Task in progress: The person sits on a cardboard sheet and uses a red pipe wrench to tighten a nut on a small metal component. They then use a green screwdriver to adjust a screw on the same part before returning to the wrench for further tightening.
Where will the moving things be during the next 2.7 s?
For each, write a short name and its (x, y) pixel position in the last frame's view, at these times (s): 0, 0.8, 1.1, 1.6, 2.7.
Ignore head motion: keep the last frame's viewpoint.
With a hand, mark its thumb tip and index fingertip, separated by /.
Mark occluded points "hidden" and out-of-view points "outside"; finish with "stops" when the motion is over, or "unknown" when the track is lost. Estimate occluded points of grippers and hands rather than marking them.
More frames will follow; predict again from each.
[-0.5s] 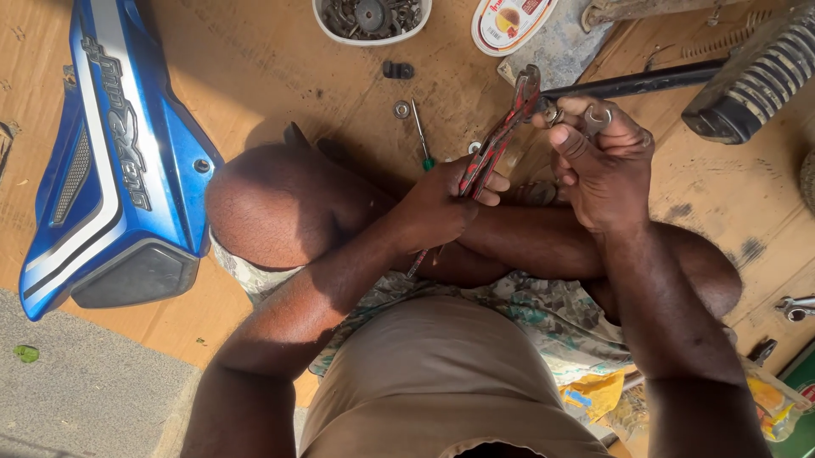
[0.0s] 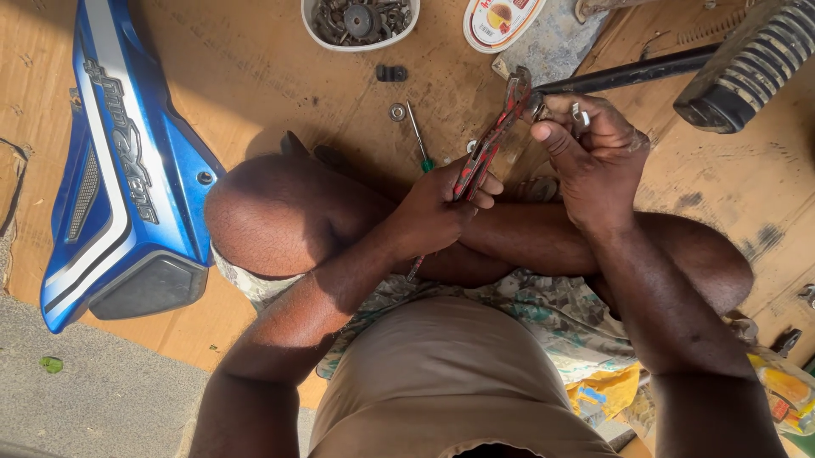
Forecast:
red pipe wrench: (493, 136) (496, 158) (501, 159) (500, 157) (497, 154)
left hand: (468, 208)/(492, 177) (465, 225)/(487, 147) (471, 224)/(488, 140) (471, 227)/(495, 145) (467, 222)/(497, 154)

